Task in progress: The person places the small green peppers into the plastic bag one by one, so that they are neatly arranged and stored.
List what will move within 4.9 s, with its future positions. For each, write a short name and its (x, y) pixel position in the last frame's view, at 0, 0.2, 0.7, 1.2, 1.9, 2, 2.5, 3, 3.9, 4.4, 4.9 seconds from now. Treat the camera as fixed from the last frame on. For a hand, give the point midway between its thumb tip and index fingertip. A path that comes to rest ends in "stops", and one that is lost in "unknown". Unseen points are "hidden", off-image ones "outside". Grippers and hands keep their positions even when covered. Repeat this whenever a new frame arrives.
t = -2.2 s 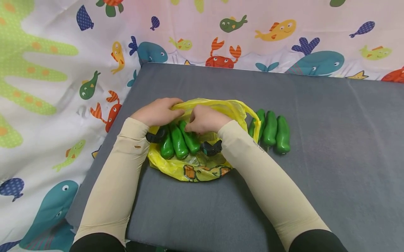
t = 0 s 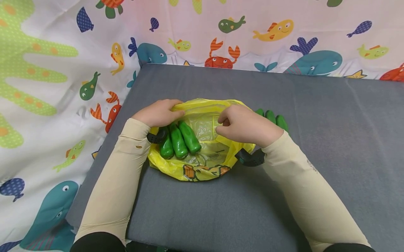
right hand: (228, 128) (234, 129) (248, 128) (253, 126) (272, 119) (273, 120) (281, 125) (280, 128) (281, 130) (282, 128) (282, 126)

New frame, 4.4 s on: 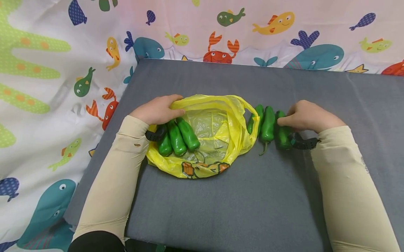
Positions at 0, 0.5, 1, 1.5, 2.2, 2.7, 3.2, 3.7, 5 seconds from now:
small green pepper: (283, 131) (286, 127) (282, 126) (276, 127) (257, 121) (240, 121) (223, 126) (213, 128) (198, 130)
right hand: (282, 125) (283, 122) (282, 123) (274, 122) (256, 117) (242, 117) (227, 123) (215, 122) (198, 124)

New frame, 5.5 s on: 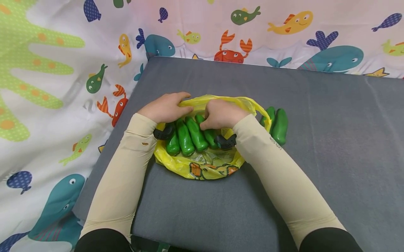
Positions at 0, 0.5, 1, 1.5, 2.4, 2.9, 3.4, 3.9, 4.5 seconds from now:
right hand: (209, 126) (208, 127) (211, 126) (219, 126) (241, 123) (258, 117) (268, 117) (278, 113) (283, 121)

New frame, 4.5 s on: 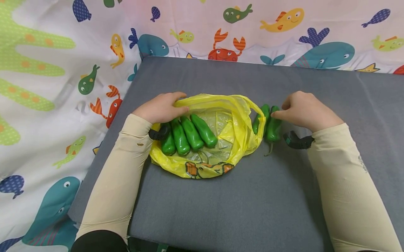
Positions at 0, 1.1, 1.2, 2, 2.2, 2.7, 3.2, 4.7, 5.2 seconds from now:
small green pepper: (273, 125) (276, 127) (276, 127) (278, 126) (279, 125) (277, 125) (272, 126) (222, 126) (214, 122)
right hand: (276, 118) (276, 123) (276, 123) (276, 122) (276, 121) (274, 117) (269, 117) (224, 119) (214, 117)

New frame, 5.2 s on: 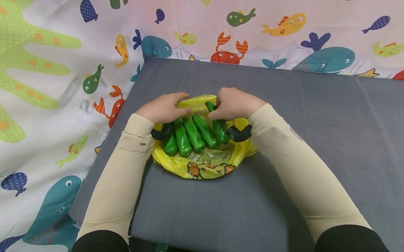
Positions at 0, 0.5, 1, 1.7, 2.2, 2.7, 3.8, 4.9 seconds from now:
right hand: (217, 118) (216, 122) (215, 124) (218, 123) (222, 124) (229, 122) (256, 111) (267, 115)

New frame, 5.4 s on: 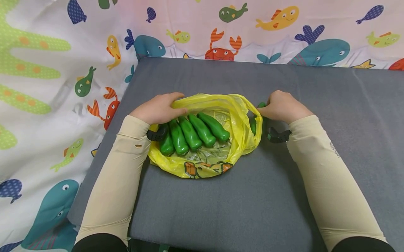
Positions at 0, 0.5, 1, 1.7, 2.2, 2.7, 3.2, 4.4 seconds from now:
small green pepper: (259, 120) (267, 120) (269, 119) (272, 116) (273, 115) (266, 117) (257, 122) (223, 121)
right hand: (263, 112) (264, 116) (265, 114) (267, 110) (269, 110) (260, 109) (249, 114) (219, 118)

